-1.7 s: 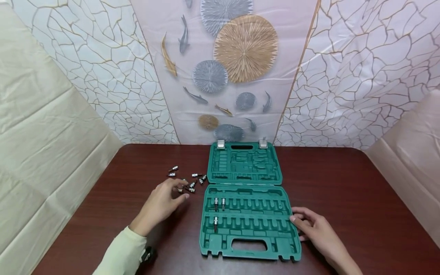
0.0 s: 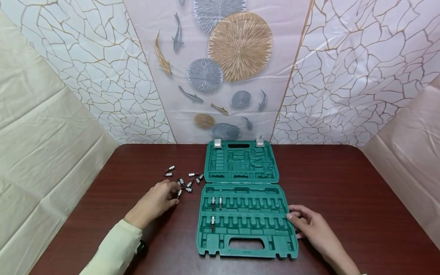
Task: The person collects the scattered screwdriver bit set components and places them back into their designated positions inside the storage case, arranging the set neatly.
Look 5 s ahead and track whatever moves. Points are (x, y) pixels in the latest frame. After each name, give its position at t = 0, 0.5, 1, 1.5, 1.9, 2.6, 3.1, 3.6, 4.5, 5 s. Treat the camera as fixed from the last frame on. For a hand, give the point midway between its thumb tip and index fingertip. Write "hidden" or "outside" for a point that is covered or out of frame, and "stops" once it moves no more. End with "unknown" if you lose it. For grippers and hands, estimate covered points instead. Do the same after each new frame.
silver socket with black bit: (179, 194) (180, 196) (179, 198) (186, 197) (196, 198) (210, 211) (219, 219) (222, 222) stops
left hand: (184, 194) (186, 198) (184, 202) (192, 199) (201, 200) (216, 213) (224, 220) stops

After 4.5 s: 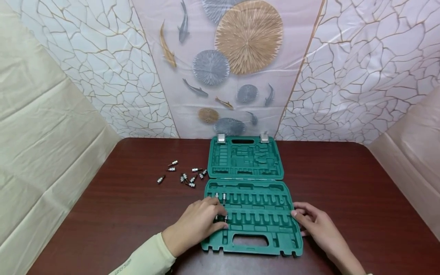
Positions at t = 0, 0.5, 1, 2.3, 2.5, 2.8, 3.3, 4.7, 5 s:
silver socket with black bit: (191, 185) (191, 185) hidden (189, 190) (186, 194) (186, 196) (187, 198) (193, 195) (199, 194)
left hand: (232, 221) (232, 218) (216, 195) (195, 191) (193, 192) (191, 196) (195, 200) (198, 199) (206, 196)

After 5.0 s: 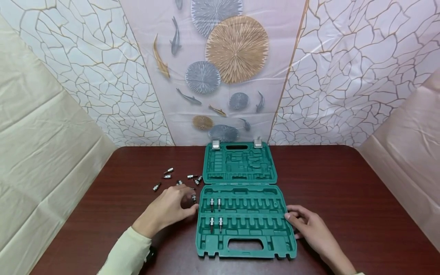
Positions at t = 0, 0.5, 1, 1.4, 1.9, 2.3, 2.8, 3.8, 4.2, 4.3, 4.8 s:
silver socket with black bit: (194, 199) (205, 200) (215, 200) (224, 203) stops
left hand: (201, 201) (212, 201) (223, 202) (231, 204) (233, 203) (233, 203) (233, 204) (222, 194) (203, 187) (199, 187) (195, 191)

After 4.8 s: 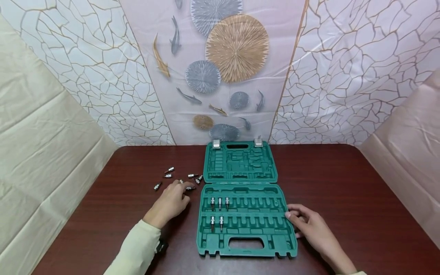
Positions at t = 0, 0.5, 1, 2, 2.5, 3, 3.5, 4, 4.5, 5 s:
silver socket with black bit: (190, 188) (188, 190) (188, 190) (193, 194) (203, 199) (211, 207) (219, 213) (226, 218) (230, 221) (230, 222)
left hand: (196, 191) (194, 192) (195, 194) (197, 196) (210, 200) (218, 209) (225, 216) (231, 220) (236, 222) (236, 222)

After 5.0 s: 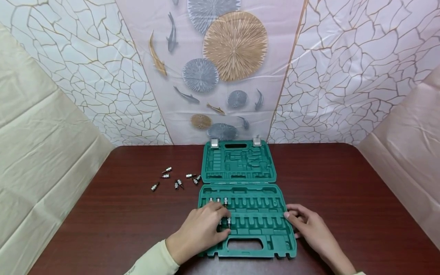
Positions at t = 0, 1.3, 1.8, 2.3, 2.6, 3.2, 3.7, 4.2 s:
left hand: (235, 223) (235, 226) (235, 226) (234, 227) (234, 225) (211, 194) (183, 185) (181, 187)

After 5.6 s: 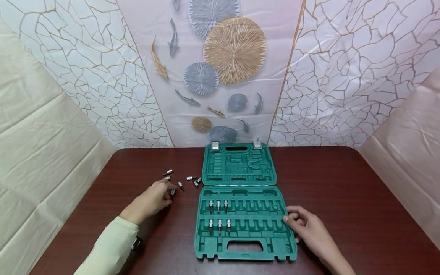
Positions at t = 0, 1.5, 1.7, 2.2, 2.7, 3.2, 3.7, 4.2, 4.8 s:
silver socket with black bit: (173, 193) (194, 192) (197, 195) (207, 197) (217, 202) (226, 203) (232, 204) stops
left hand: (179, 194) (201, 192) (204, 195) (213, 198) (224, 202) (233, 204) (238, 204) stops

